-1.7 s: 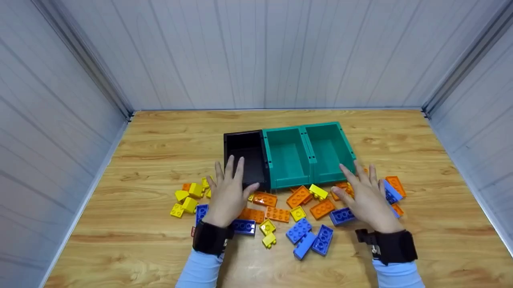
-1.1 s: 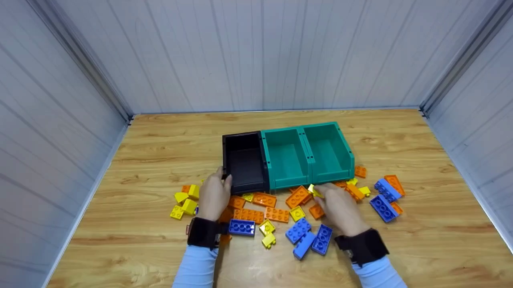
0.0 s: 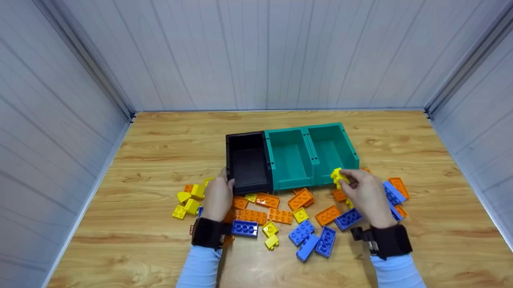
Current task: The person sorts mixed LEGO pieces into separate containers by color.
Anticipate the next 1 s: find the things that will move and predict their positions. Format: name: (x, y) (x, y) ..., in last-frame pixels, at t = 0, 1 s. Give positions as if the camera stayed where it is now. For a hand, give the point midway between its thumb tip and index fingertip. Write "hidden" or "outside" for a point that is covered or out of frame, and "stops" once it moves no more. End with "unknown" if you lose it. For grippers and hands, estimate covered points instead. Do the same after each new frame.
long yellow brick: (338, 176) (322, 157)
right hand: (336, 175) (322, 147)

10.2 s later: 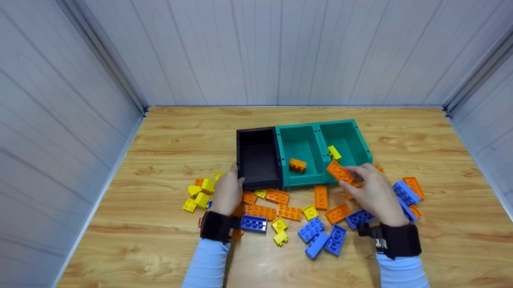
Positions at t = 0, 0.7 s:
long flat orange plate: (340, 172) (298, 149)
right hand: (340, 173) (302, 151)

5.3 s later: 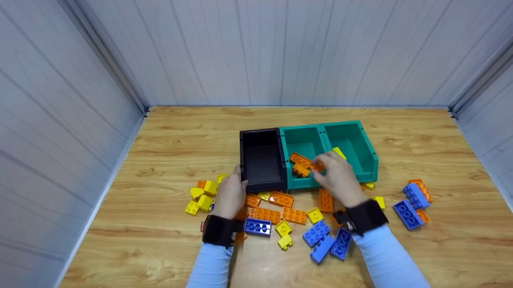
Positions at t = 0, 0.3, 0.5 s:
small square orange plate: (318, 166) (303, 157) hidden
right hand: (309, 167) (298, 156) (295, 158)

